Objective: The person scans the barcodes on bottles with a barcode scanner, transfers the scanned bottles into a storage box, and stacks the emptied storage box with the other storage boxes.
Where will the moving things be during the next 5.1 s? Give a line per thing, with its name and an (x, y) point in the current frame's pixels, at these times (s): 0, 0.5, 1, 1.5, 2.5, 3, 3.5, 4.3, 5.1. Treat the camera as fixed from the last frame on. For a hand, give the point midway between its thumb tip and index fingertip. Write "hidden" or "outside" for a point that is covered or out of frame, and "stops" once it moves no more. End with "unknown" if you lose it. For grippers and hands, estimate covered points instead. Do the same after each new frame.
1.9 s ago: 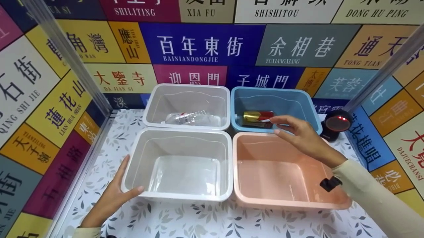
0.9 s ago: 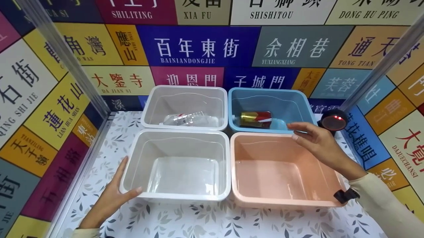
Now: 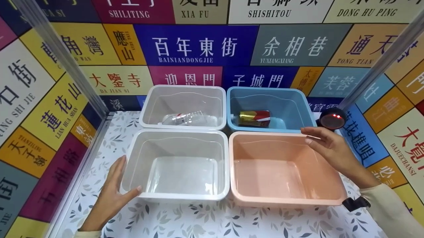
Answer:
left hand: (138, 168) (148, 166) (160, 166) (176, 166) (205, 165) (214, 169) (222, 171) (231, 174) (242, 178)
right hand: (309, 133) (316, 136) (324, 139) (330, 143) (334, 149) (336, 155) (337, 160) (338, 168) (345, 170)

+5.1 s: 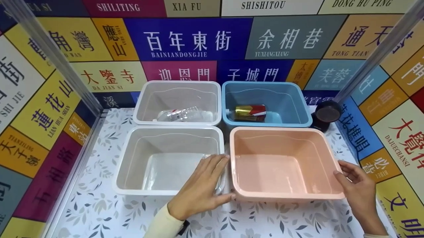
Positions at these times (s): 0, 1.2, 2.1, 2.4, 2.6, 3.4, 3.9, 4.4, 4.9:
pink plastic storage box: (284, 163) (289, 164) (289, 164) (288, 163) (289, 163) (289, 163) (294, 165) (301, 163) (307, 160)
left hand: (237, 173) (265, 176) (259, 178) (256, 174) (255, 173) (252, 172) (256, 171) (260, 168) (261, 163)
right hand: (340, 163) (346, 164) (346, 165) (346, 165) (346, 165) (345, 164) (352, 165) (363, 162) (375, 161)

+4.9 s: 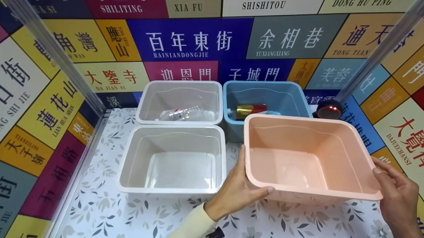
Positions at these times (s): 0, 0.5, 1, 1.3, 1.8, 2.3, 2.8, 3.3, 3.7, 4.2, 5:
pink plastic storage box: (307, 158) (313, 152) (312, 146) (308, 142) (301, 137) (294, 134) (283, 131) (264, 129) (248, 129) (238, 129) (224, 129)
left hand: (262, 161) (266, 154) (262, 147) (258, 142) (246, 137) (238, 134) (225, 133) (209, 132) (193, 133) (182, 135) (168, 136)
right hand: (376, 159) (387, 153) (388, 145) (386, 141) (379, 135) (372, 131) (361, 130) (338, 127) (322, 128) (311, 127) (296, 132)

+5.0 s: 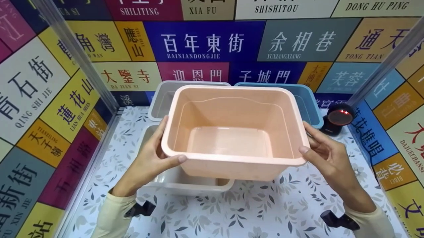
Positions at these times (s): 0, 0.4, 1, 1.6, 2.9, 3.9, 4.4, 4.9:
pink plastic storage box: (234, 127) (228, 128) (216, 128) (205, 128) (185, 128) (179, 132) (179, 137) (180, 142)
left hand: (180, 132) (174, 134) (162, 135) (150, 136) (128, 137) (124, 140) (127, 148) (131, 153)
right hand: (306, 133) (300, 132) (289, 132) (278, 130) (259, 130) (247, 134) (242, 144) (239, 152)

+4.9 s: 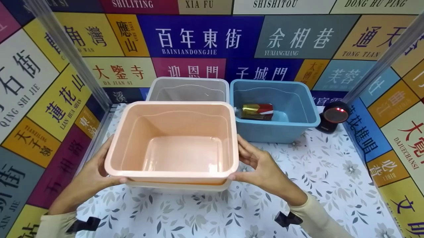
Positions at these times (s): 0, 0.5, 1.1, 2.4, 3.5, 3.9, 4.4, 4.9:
pink plastic storage box: (176, 141) (177, 142) (178, 144) (179, 150) stops
left hand: (125, 153) (128, 153) (130, 153) (135, 159) (135, 162) (136, 162) (132, 157) (135, 150)
right hand: (238, 151) (238, 153) (238, 155) (235, 160) (235, 163) (235, 163) (245, 161) (258, 157)

